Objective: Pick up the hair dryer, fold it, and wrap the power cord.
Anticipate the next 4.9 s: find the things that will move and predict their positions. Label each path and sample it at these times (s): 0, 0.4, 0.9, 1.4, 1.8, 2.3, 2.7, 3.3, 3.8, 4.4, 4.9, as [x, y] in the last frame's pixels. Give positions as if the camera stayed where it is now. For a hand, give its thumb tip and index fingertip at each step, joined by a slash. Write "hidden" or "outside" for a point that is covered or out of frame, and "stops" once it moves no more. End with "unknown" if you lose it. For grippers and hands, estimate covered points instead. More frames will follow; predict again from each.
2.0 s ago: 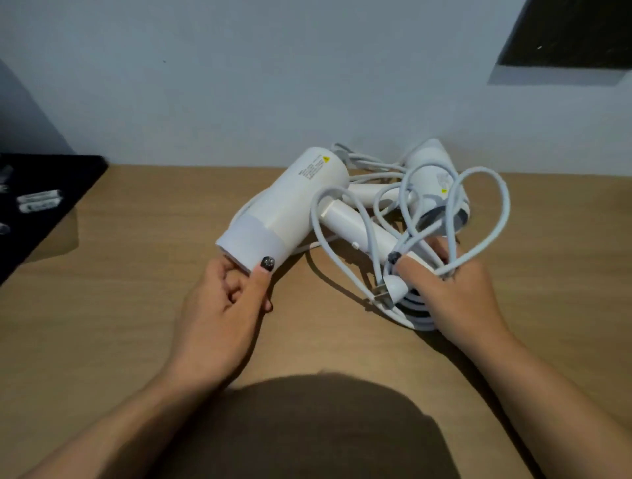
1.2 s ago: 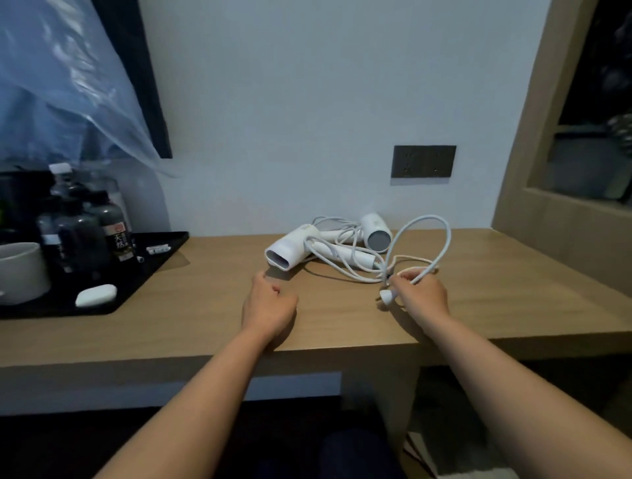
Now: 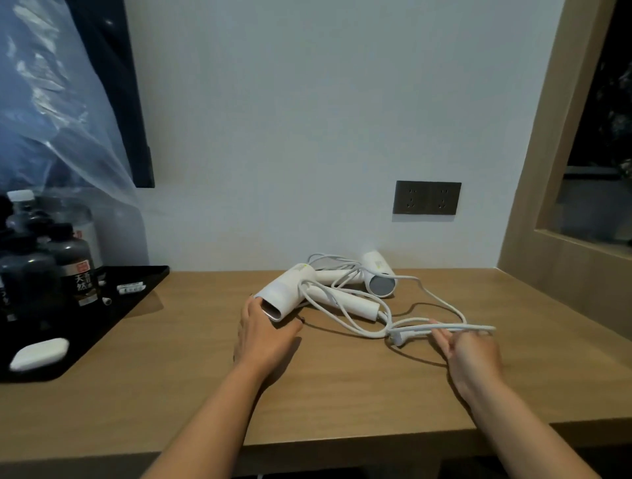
white folding hair dryer with cord: [296, 286] [298, 285] [296, 287] [294, 287] [279, 262] [261, 256] [233, 249] [282, 249] [280, 269] [281, 270] [273, 253]
left hand: [303, 320]/[265, 296] [297, 300]/[266, 275] [288, 282]/[284, 298] [302, 297]/[296, 300] [287, 279]/[280, 270] [268, 268]/[266, 265] [245, 257]/[245, 252] [279, 277]/[278, 253] [282, 287]/[287, 265] [285, 272]/[285, 267] [271, 251]/[273, 246]
right hand: [447, 338]/[453, 318] [401, 296]/[403, 253] [307, 317]/[314, 277] [334, 288]/[324, 256] [383, 264]/[393, 239] [392, 257]/[399, 252] [386, 285]/[397, 240] [326, 260]/[328, 252] [337, 296]/[336, 300] [326, 284]/[333, 298] [318, 263]/[316, 281]

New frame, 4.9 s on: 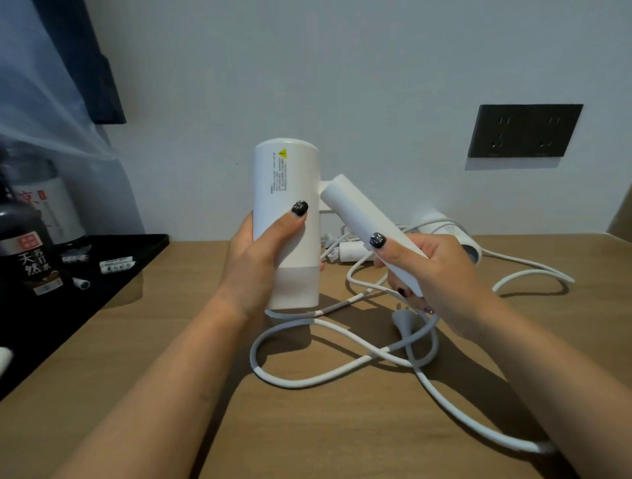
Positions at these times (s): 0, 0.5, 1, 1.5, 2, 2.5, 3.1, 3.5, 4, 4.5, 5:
white folding hair dryer with cord: [301, 219] [308, 231] [364, 256] [387, 250] [301, 184] [333, 212] [357, 224] [359, 237] [375, 223] stops
left hand: [299, 216]/[301, 207] [312, 217]/[305, 213] [310, 222]/[327, 232] [331, 249]/[366, 269] [246, 201]/[324, 217] [339, 239]/[295, 225] [340, 282]/[316, 221] [333, 275]/[321, 218] [348, 293]/[345, 249] [359, 282]/[333, 225] [337, 282]/[323, 212]
right hand: [382, 236]/[372, 263] [357, 251]/[345, 265] [407, 226]/[423, 213] [467, 194]/[474, 192] [394, 219]/[389, 246] [330, 298]/[342, 303] [382, 234]/[322, 257] [375, 230]/[337, 243] [394, 245]/[370, 242] [386, 230]/[379, 257] [371, 219]/[353, 255]

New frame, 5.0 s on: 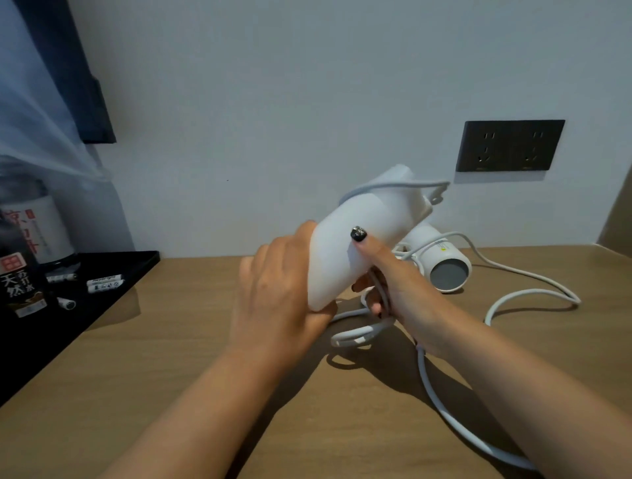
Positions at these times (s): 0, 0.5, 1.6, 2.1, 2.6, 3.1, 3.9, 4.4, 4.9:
white folding hair dryer with cord: [360, 235] [375, 230] [251, 219] [274, 236] [317, 267] [365, 300] [374, 312] [438, 333] [370, 258]
left hand: [326, 300]/[311, 229] [358, 316]/[359, 273] [274, 249]/[261, 225] [304, 276]/[231, 226] [333, 322]/[277, 215] [337, 335]/[340, 231] [347, 352]/[335, 245] [386, 383]/[384, 263] [356, 338]/[351, 273]
right hand: [356, 238]/[341, 272] [357, 251]/[361, 268] [344, 281]/[353, 303] [368, 249]/[395, 293] [346, 272]/[379, 309] [362, 251]/[388, 277] [287, 196]/[343, 205] [329, 220]/[385, 241] [376, 267]/[379, 272]

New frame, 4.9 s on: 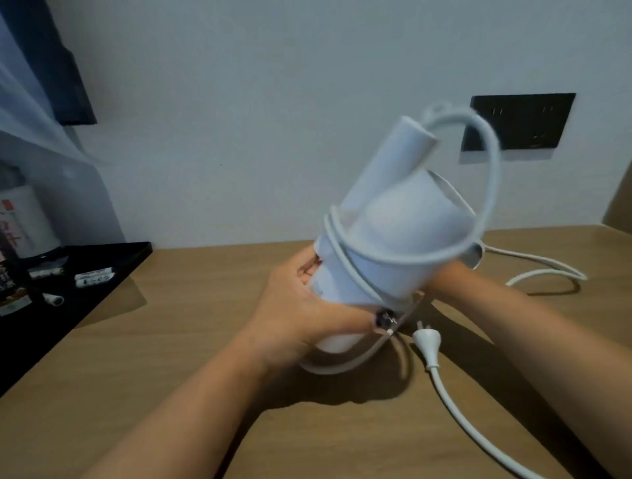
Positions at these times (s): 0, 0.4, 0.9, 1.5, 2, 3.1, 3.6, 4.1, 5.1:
white folding hair dryer with cord: [380, 242] [300, 217] [306, 240] [336, 223] [366, 240] [363, 236] [353, 232] [333, 227] [377, 235]
left hand: [369, 328]/[358, 259] [332, 259]/[304, 256] [333, 289]/[271, 247] [332, 287]/[280, 187] [316, 269]/[349, 212] [364, 318]/[349, 268] [362, 304]/[324, 255] [332, 286]/[293, 219] [368, 312]/[361, 271]
right hand: [382, 252]/[386, 257] [376, 217]/[393, 263] [349, 245]/[376, 304] [394, 195]/[351, 269] [382, 200]/[348, 269] [414, 228]/[388, 276] [377, 216]/[417, 269] [360, 236]/[381, 289] [369, 255]/[346, 229]

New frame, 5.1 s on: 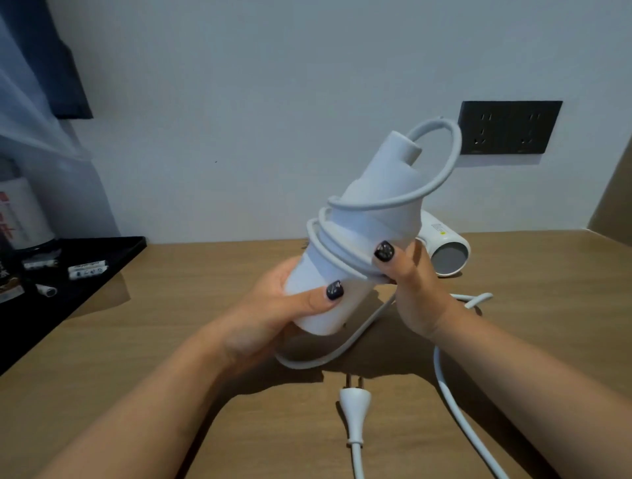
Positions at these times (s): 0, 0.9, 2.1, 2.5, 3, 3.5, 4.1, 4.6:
white folding hair dryer with cord: [360, 232] [326, 218] [311, 221] [309, 221] [312, 228] [307, 226] [308, 226] [302, 229]
left hand: [348, 305]/[348, 268] [339, 293]/[295, 267] [326, 279]/[321, 259] [320, 252]/[326, 252] [313, 241]/[326, 255] [316, 251]/[308, 244] [305, 252]/[306, 237] [320, 256]/[280, 229]
right hand: [351, 250]/[332, 226] [342, 238]/[350, 288] [336, 221]/[336, 278] [343, 225]/[334, 256] [342, 242]/[352, 283] [331, 255]/[351, 184] [336, 262]/[318, 202] [361, 236]/[349, 225]

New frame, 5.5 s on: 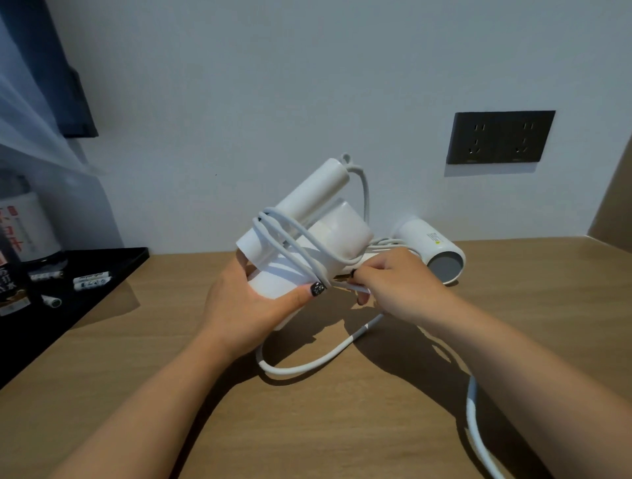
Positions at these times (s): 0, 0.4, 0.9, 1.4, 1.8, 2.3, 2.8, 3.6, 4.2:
white folding hair dryer with cord: [304, 242] [313, 241] [311, 256] [321, 250] [317, 262] [317, 246] [308, 245] [344, 249] [324, 234]
left hand: [319, 291]/[271, 243] [322, 296]/[283, 233] [277, 295]/[273, 240] [320, 289]/[272, 229] [318, 336]/[335, 290] [327, 309]/[300, 259] [316, 307]/[281, 258] [315, 262]/[313, 267] [317, 262]/[290, 245]
right hand: [361, 273]/[361, 298] [350, 277]/[342, 287] [335, 225]/[319, 277] [354, 246]/[359, 263] [360, 246]/[370, 274] [345, 240]/[358, 280] [337, 231]/[341, 292] [368, 235]/[364, 278] [339, 244]/[347, 293]

